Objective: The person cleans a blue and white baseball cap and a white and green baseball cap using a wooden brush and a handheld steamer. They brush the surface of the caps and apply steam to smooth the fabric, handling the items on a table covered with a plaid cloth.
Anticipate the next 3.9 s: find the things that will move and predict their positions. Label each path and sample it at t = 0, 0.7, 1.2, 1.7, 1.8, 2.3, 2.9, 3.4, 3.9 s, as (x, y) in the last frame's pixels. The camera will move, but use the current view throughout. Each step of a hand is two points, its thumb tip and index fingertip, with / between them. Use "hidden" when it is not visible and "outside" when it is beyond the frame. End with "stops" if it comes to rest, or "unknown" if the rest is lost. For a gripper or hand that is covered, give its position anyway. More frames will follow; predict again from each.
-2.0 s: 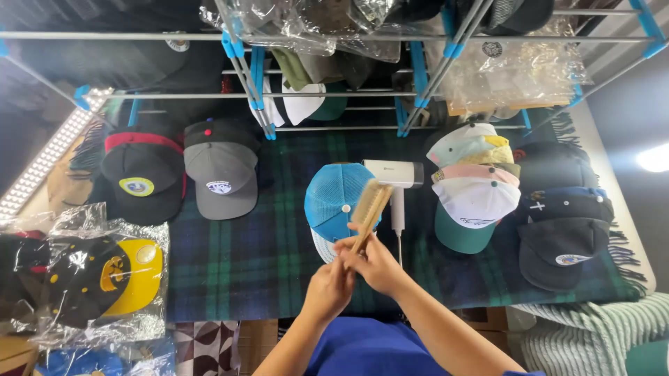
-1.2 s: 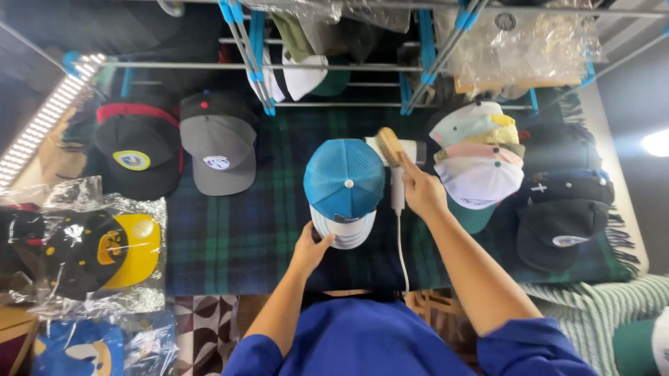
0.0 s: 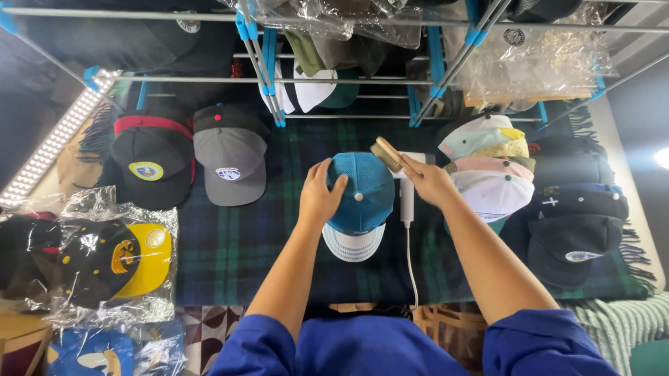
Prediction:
blue and white baseball cap: (358, 205) (351, 208) (344, 198) (348, 203) (347, 203) (344, 202) (342, 204) (347, 205) (347, 212)
wooden brush: (394, 161) (349, 158) (329, 151) (311, 224) (305, 204) (364, 227) (381, 240) (207, 246) (309, 215)
left hand: (344, 177)/(330, 161) (342, 182)/(337, 155) (315, 174)/(320, 152) (317, 238)/(306, 222) (314, 227)/(297, 206) (359, 255)/(362, 233) (387, 249)/(390, 241) (227, 271)/(212, 246) (312, 222)/(299, 213)
right hand: (404, 170)/(402, 157) (360, 172)/(372, 153) (363, 177)/(363, 156) (364, 179)/(365, 158) (364, 179)/(365, 158) (373, 172)/(364, 157) (332, 184)/(325, 168) (332, 186)/(328, 166) (335, 191)/(331, 169)

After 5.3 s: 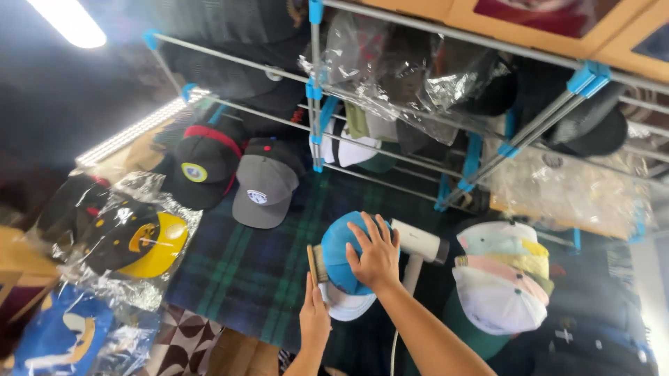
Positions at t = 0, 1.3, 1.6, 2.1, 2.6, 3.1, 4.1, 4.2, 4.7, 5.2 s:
blue and white baseball cap: (347, 263) (357, 262) (357, 262) (366, 275) (370, 268) (368, 262) (316, 229) (316, 229) (317, 225) (329, 216)
wooden brush: (316, 273) (289, 264) (298, 253) (288, 267) stops
white handheld steamer: (418, 250) (431, 245) (439, 244) (411, 239) (432, 232) (442, 285) (350, 214) (338, 209) (313, 192) (309, 196)
left hand: (316, 288)/(308, 274) (284, 269)/(285, 260) (306, 250)/(305, 234) (362, 231)/(366, 216) (359, 227)/(364, 214) (356, 226)/(361, 215) (370, 229)/(346, 201) (354, 224)/(338, 196) (319, 220)/(313, 197) (309, 218)/(311, 213)
right hand: (349, 244)/(350, 224) (416, 277)/(425, 263) (430, 287)/(460, 261) (426, 283)/(428, 244) (435, 280)/(449, 250) (432, 319)/(445, 298) (336, 278)/(349, 246) (350, 259)/(354, 239) (360, 238)/(370, 219) (360, 237)/(369, 218)

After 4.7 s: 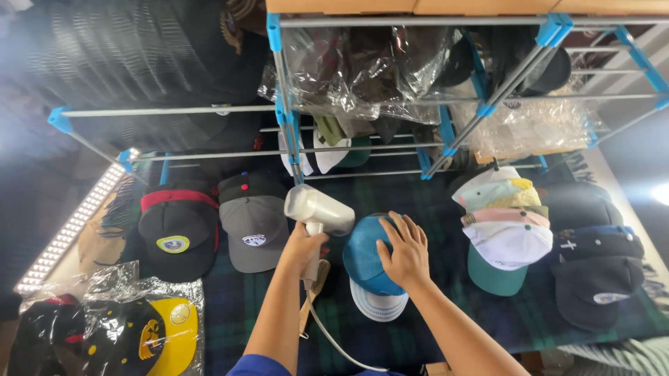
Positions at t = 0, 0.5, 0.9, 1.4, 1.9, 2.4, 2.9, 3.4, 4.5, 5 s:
blue and white baseball cap: (373, 264) (384, 252) (393, 249) (397, 256) (417, 259) (444, 251) (446, 280) (447, 291) (432, 288) (430, 283)
white handheld steamer: (317, 217) (313, 224) (309, 233) (308, 272) (307, 276) (336, 318) (370, 337) (344, 326) (405, 337) (336, 321)
left hand: (334, 241)/(313, 219) (322, 243)/(319, 236) (315, 253)/(316, 242) (318, 295)/(317, 276) (325, 300)/(320, 282) (372, 366)/(380, 344) (406, 352)/(403, 350) (378, 332)/(365, 329) (419, 357)/(395, 329) (360, 320)/(366, 326)
right hand: (380, 241)/(381, 219) (380, 241)/(381, 220) (379, 240)/(382, 220) (380, 241)/(383, 220) (383, 244)/(380, 219) (390, 243)/(383, 218) stops

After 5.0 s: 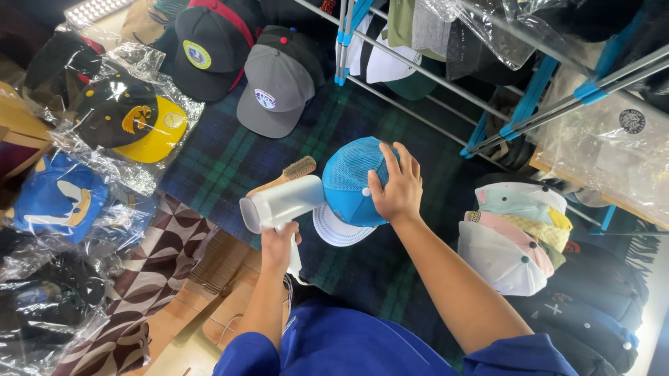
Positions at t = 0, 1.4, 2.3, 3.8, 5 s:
blue and white baseball cap: (352, 190) (355, 190) (361, 193) (352, 207) (356, 205)
white handheld steamer: (282, 209) (399, 241) (418, 253) stops
left hand: (299, 219)/(300, 228) (400, 267)/(401, 258) (320, 177)/(319, 178) (296, 185)/(303, 172) (320, 173)/(321, 177)
right hand: (372, 171)/(382, 145) (371, 172)/(381, 145) (397, 220)/(402, 210) (392, 226)/(391, 225) (399, 228)/(393, 227)

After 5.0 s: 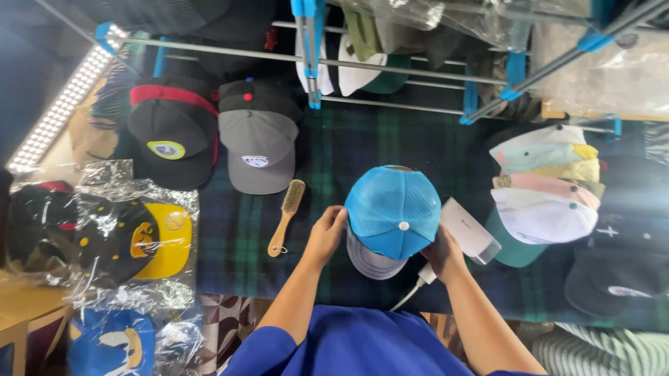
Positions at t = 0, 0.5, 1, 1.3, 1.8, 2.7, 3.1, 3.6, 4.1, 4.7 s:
wooden brush: (286, 216) (286, 216) (286, 216) (286, 216) (286, 216) (289, 212) (338, 186) (336, 193) stops
left hand: (346, 209)/(347, 209) (350, 220)/(361, 232) (348, 221)/(365, 231) (351, 219)/(368, 230) (353, 218)/(373, 228) (298, 223)/(278, 210) (329, 205)/(327, 195) (354, 249)/(349, 221) (396, 264)/(356, 237) (393, 273)/(360, 249)
right hand: (439, 221)/(431, 220) (426, 241)/(415, 242) (421, 241)/(409, 240) (421, 240)/(407, 239) (418, 237)/(401, 240) (426, 238)/(413, 237) (426, 240)/(413, 238) (408, 254)/(418, 230) (385, 262)/(407, 254) (384, 268)/(407, 245)

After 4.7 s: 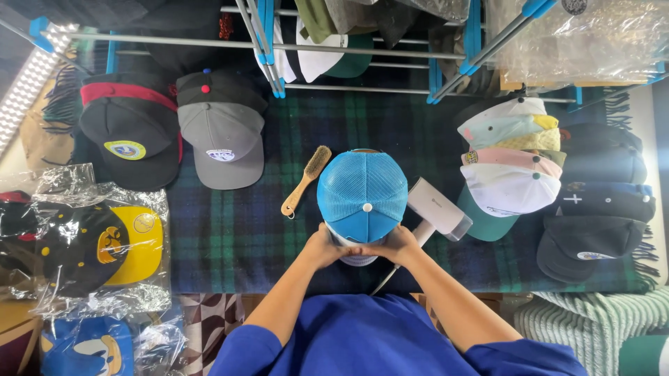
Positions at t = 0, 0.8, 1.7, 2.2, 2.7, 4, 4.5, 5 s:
blue and white baseball cap: (362, 204) (364, 204) (360, 202) (386, 257) (377, 259) (361, 226) (370, 235) (427, 259)
left hand: (364, 253)/(333, 232) (364, 249)/(331, 223) (332, 219)/(318, 179) (336, 264)/(327, 246) (330, 253)/(328, 251) (319, 203)/(322, 212) (330, 210)/(338, 221) (393, 210)/(414, 238)
right hand: (356, 249)/(380, 225) (356, 251)/(375, 221) (404, 219)/(412, 181) (445, 237)/(440, 225) (427, 225)/(422, 221) (410, 195)/(403, 194) (422, 202)/(397, 205) (479, 226)/(448, 229)

